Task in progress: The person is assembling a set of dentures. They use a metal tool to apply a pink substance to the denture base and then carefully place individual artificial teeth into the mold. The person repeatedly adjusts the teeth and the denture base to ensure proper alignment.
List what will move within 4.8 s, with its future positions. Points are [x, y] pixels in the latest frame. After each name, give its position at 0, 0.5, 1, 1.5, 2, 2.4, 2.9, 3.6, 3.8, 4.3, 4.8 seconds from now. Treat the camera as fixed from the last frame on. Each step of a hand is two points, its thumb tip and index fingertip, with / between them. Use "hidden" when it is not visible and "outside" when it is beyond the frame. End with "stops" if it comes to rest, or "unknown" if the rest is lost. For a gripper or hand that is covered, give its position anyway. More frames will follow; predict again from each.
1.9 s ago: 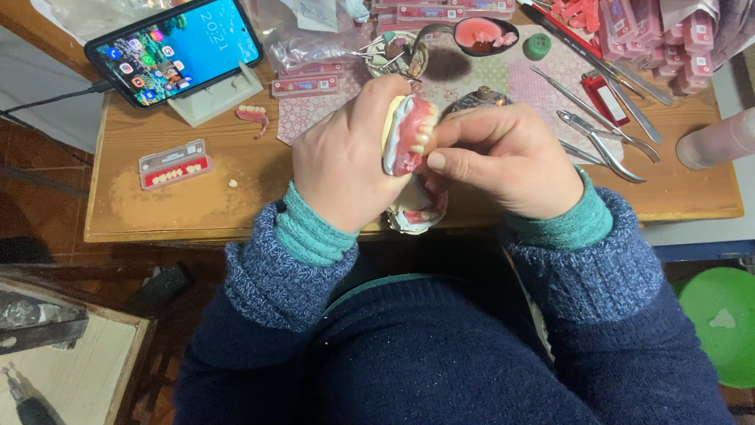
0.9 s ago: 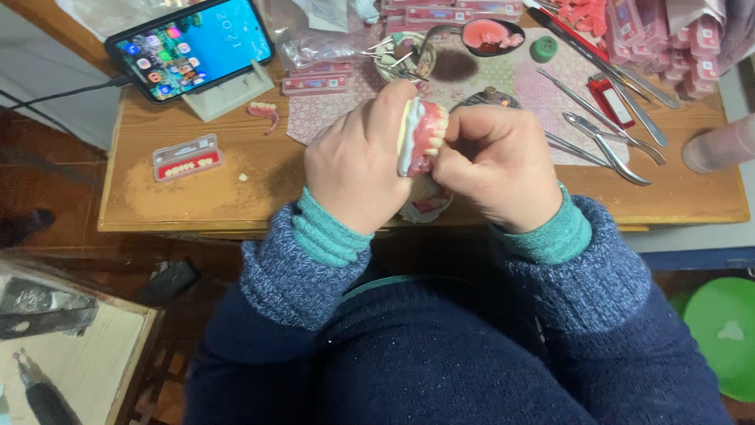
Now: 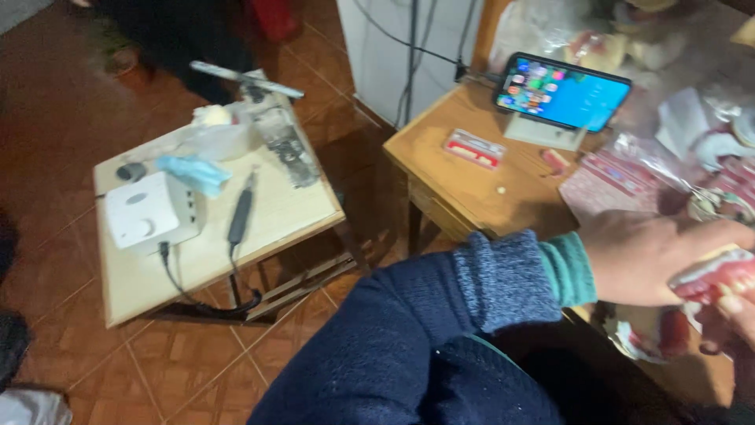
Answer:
hinged brass articulator with upper and lower denture casts: [711, 283] [697, 275] [694, 284] [673, 273] [678, 274] [674, 278] [668, 272] [651, 265] [649, 263] [648, 261] [668, 247]
left hand: [721, 305]/[754, 235] [686, 292]/[731, 225] [694, 292]/[743, 237] [692, 284]/[730, 241] [677, 284]/[721, 236] [666, 290]/[722, 244] [666, 290]/[711, 240] [664, 273]/[685, 225] [663, 275]/[682, 224] [662, 277]/[679, 221] [679, 266]/[696, 211]
right hand: [729, 308]/[713, 329] [707, 285]/[696, 285] [711, 299]/[701, 318] [689, 289]/[670, 291] [667, 303]/[666, 288] [672, 304]/[668, 296] [674, 292]/[684, 289] outside outside outside [642, 383]/[742, 338]

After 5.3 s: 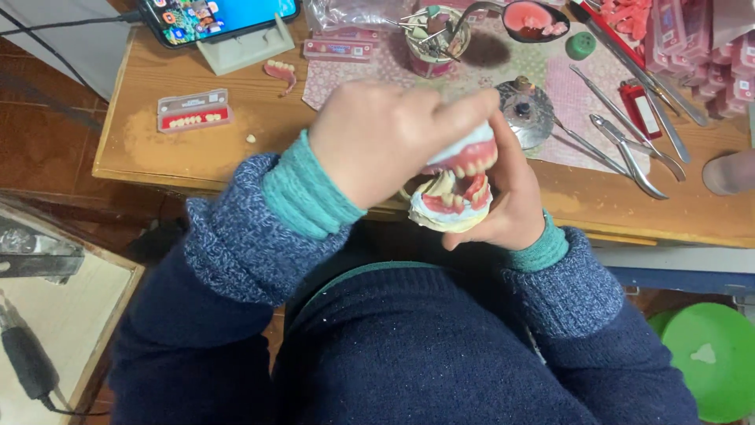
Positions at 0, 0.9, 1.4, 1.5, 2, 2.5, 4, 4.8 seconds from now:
hinged brass articulator with upper and lower denture casts: [458, 168] [462, 181] [430, 125] [408, 109] [380, 102] [381, 104] [376, 65] [382, 71]
metal wax spatula: [591, 149] [591, 149] [591, 149] [591, 149] [591, 149] [591, 149] [630, 112] [625, 40]
left hand: [447, 135]/[489, 90] [462, 151]/[492, 105] [431, 113]/[441, 53] [432, 106]/[407, 39] [392, 102]/[361, 47] [390, 103]/[364, 51] [398, 79]/[350, 7] [408, 88]/[364, 21]
right hand: [451, 251]/[488, 103] [458, 240]/[458, 139] [426, 212]/[443, 116] [428, 197]/[454, 112] [421, 167]/[425, 142] [419, 165]/[424, 152] [606, 128]/[632, 72] [662, 25]/[633, 25]

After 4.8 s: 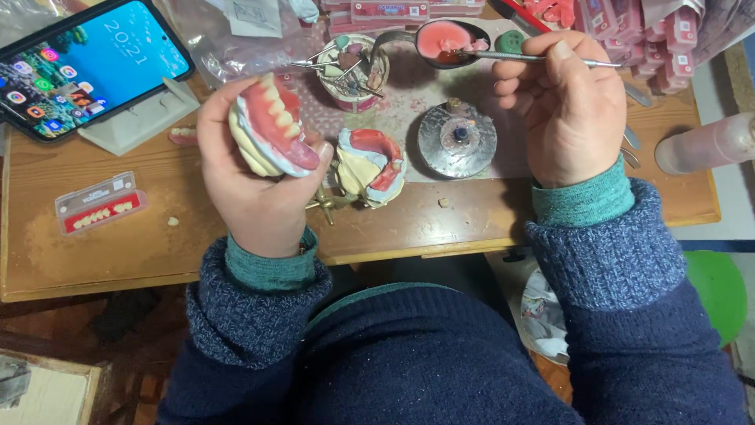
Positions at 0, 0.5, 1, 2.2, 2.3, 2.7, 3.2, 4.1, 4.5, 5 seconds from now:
hinged brass articulator with upper and lower denture casts: [293, 142] [288, 147] [270, 155] [260, 157] [259, 157] [261, 152] [264, 150] [266, 151] stops
metal wax spatula: [537, 59] [542, 68] [529, 148] [466, 202] [475, 199] [539, 79] [526, 70] [451, 214] [437, 229] [455, 228]
left hand: [325, 151]/[258, 96] [322, 153]/[255, 101] [310, 156]/[230, 106] [301, 157]/[214, 106] [297, 155]/[212, 103] [301, 156]/[212, 105] [303, 157]/[213, 107] [305, 157]/[212, 101] [307, 160]/[216, 101] [307, 159]/[220, 107]
right hand: [566, 46]/[539, 47] [582, 55]/[545, 63] [571, 134]/[539, 142] [506, 209]/[493, 201] [515, 205]/[501, 197] [597, 72]/[554, 79] [585, 58]/[541, 68] [480, 228]/[465, 211] [456, 241]/[445, 223] [476, 239]/[462, 219]

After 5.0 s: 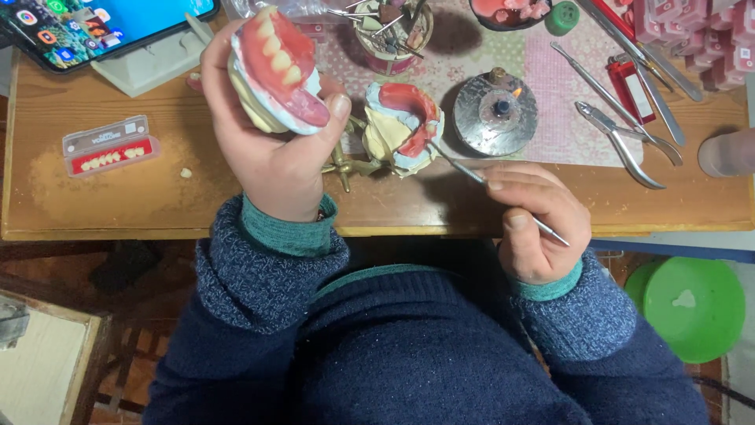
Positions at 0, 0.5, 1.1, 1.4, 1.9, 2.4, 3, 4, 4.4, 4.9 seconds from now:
hinged brass articulator with upper and lower denture casts: [302, 94] [298, 95] [316, 95] [331, 97] [335, 93] [333, 94] [333, 97] [356, 112] stops
metal wax spatula: [498, 192] [499, 190] [585, 113] [586, 102] [636, 29] [656, 32] [570, 137] [581, 146] stops
small ivory artificial tooth: [473, 176] [473, 176] [473, 176] [473, 176] [473, 176] [473, 176] [473, 176] [450, 176] [408, 172] [411, 171]
left hand: [340, 106]/[253, 36] [337, 109]/[253, 38] [351, 106]/[276, 35] [365, 115]/[305, 37] [366, 114]/[318, 24] [363, 111]/[315, 22] [357, 110]/[302, 17] [373, 124]/[326, 33] [378, 127]/[332, 37] [381, 127]/[332, 36]
right hand: [512, 211]/[497, 189] [516, 213]/[499, 189] [641, 107]/[594, 113] [648, 95]/[599, 106] [673, 17]/[640, 31] [695, 30]/[663, 43] [580, 150]/[587, 142] [452, 182]/[453, 164] [407, 181]/[413, 164] [409, 183]/[413, 160]

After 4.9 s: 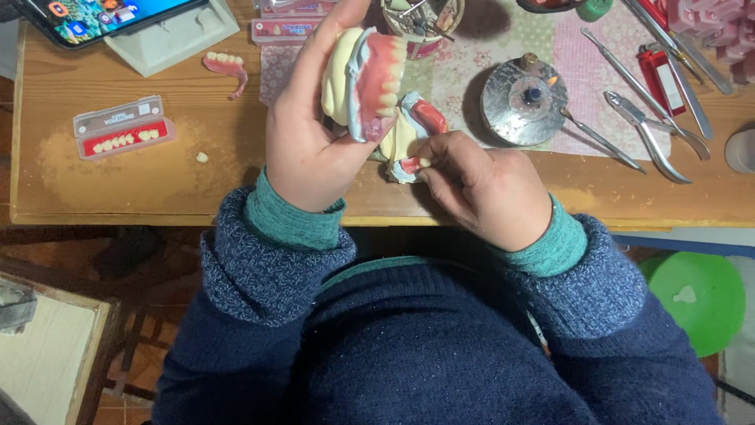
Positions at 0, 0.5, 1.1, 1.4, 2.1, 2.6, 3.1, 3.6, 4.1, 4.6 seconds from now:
hinged brass articulator with upper and lower denture casts: [375, 99] [380, 97] [379, 96] [379, 95] [378, 95] [378, 95] [379, 95] [379, 97] [137, 75] [154, 103]
small ivory artificial tooth: [425, 162] [427, 161] [428, 161] [428, 160] [428, 160] [428, 160] [428, 161] [427, 161] [312, 115] [307, 137]
left hand: [396, 115]/[349, 15] [398, 114]/[347, 13] [396, 112]/[349, 14] [395, 111]/[347, 12] [395, 112]/[347, 14] [396, 113]/[349, 16] [395, 113]/[350, 15] [394, 112]/[341, 14] [177, 76]/[27, 25] [148, 102]/outside
right hand: [422, 174]/[427, 151] [424, 174]/[429, 153] [426, 171]/[431, 155] [425, 175]/[427, 152] [427, 171]/[429, 153] [427, 170]/[428, 151] [428, 170]/[427, 152] [427, 175]/[426, 148] [361, 262]/[334, 207] [369, 226]/[386, 139]

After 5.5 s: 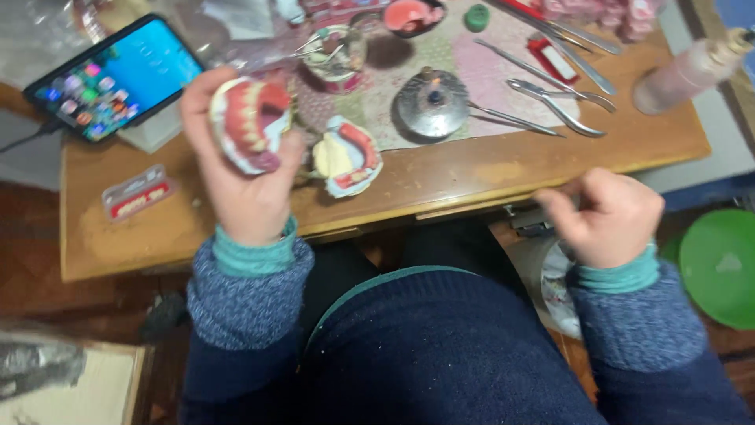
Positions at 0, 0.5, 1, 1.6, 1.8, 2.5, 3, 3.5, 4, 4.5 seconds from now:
hinged brass articulator with upper and lower denture casts: [274, 136] [267, 134] [266, 133] [231, 145] stops
small ivory artificial tooth: [357, 176] [333, 191] [323, 194] [301, 205] stops
left hand: [296, 134]/[220, 85] [303, 133]/[251, 83] [306, 134]/[245, 74] [255, 215]/[181, 174] [114, 237]/[101, 224] [129, 209]/[126, 210] [129, 205]/[126, 210] [129, 201]/[120, 204] [119, 224]/[120, 210] [154, 219]/[133, 207]
right hand: [547, 182]/[576, 202] [398, 212]/[400, 199] [405, 203]/[408, 192] [422, 200]/[436, 189] [383, 247]/[384, 231] [198, 272]/[153, 195] stops

